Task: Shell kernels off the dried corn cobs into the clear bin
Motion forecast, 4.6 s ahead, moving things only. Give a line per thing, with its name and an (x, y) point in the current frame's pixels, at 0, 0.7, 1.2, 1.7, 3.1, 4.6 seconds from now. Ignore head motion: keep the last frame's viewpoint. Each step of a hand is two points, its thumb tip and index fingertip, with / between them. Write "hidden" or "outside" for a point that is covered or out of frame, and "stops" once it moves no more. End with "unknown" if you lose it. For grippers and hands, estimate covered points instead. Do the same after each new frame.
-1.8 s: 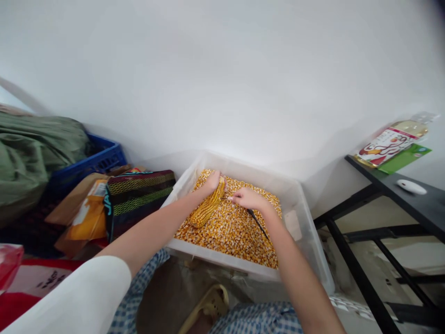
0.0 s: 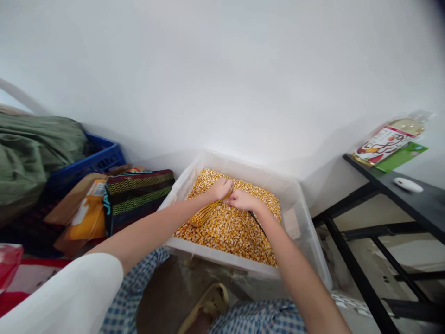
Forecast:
dried yellow corn cob: (222, 199) (215, 186) (215, 187) (219, 188) (225, 195) (224, 197)
green-handled screwdriver: (224, 195) (225, 193) (226, 193) (227, 194) (235, 195) hidden
left hand: (230, 182)/(231, 191) (215, 171)/(226, 179) (216, 170)/(225, 181) (219, 173)/(227, 183) (232, 182)/(233, 192) (231, 179)/(233, 191)
right hand: (225, 203)/(233, 210) (225, 194)/(228, 201) (225, 194)/(228, 199) (227, 196)/(230, 200) (231, 200)/(235, 205) (228, 211)/(232, 215)

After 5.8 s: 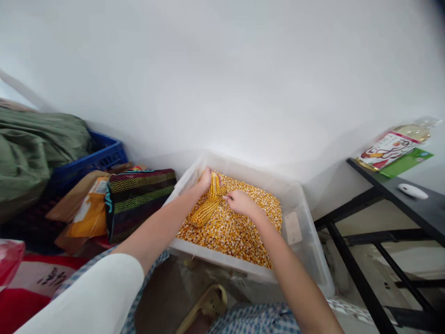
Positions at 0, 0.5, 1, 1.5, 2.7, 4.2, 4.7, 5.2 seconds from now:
dried yellow corn cob: hidden (214, 186) (213, 186) (215, 185) (222, 192) hidden (225, 195) (225, 194)

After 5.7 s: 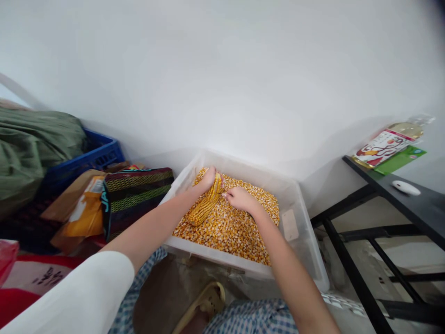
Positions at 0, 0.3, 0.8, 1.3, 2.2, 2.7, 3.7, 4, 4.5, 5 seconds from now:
dried yellow corn cob: (216, 185) (216, 186) (212, 185) (216, 186) (218, 187) (224, 191) (222, 191) stops
green-handled screwdriver: (225, 194) (224, 196) (223, 197) (228, 190) (230, 188) (234, 191) stops
left hand: (216, 169)/(227, 176) (215, 168)/(225, 175) (213, 168)/(220, 177) (218, 168)/(222, 177) (220, 168)/(227, 179) (228, 174)/(231, 185) unknown
right hand: (224, 196)/(227, 202) (221, 202)/(224, 207) (222, 199)/(225, 205) (226, 191)/(228, 197) (229, 188)/(230, 195) (232, 193)/(237, 202) stops

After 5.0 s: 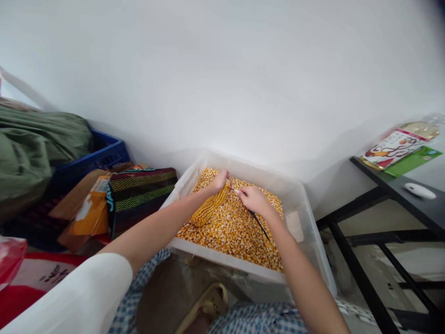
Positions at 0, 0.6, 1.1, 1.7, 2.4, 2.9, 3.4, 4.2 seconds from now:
left hand: (227, 172)/(232, 184) (240, 186)/(238, 197) (229, 173)/(234, 187) (233, 176)/(235, 190) (225, 171)/(232, 183) (220, 169)/(230, 176) (220, 170)/(232, 176) (231, 176)/(234, 188)
right hand: (238, 192)/(240, 200) (242, 201)/(245, 208) (241, 192)/(242, 200) (240, 196)/(245, 205) (238, 197)/(243, 206) (230, 197)/(233, 206) (230, 196)/(233, 203) (232, 200)/(235, 208)

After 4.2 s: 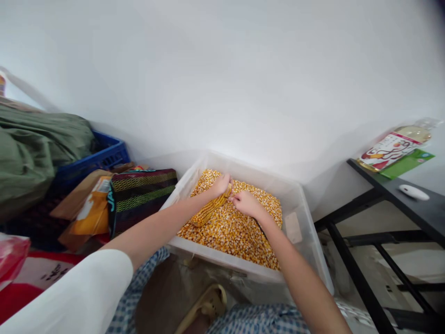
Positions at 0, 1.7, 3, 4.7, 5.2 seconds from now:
dried yellow corn cob: (225, 194) (219, 189) (227, 197) (279, 208) (237, 171)
green-handled screwdriver: (234, 197) (230, 199) hidden (225, 193) (239, 198)
left hand: (230, 177)/(233, 189) (218, 171)/(229, 178) (230, 179)/(234, 189) (319, 263)/(305, 250) (242, 147)/(247, 161)
right hand: (231, 200)/(235, 208) (228, 200)/(231, 207) (231, 207)/(235, 213) (223, 193)/(219, 210) (235, 200)/(238, 207)

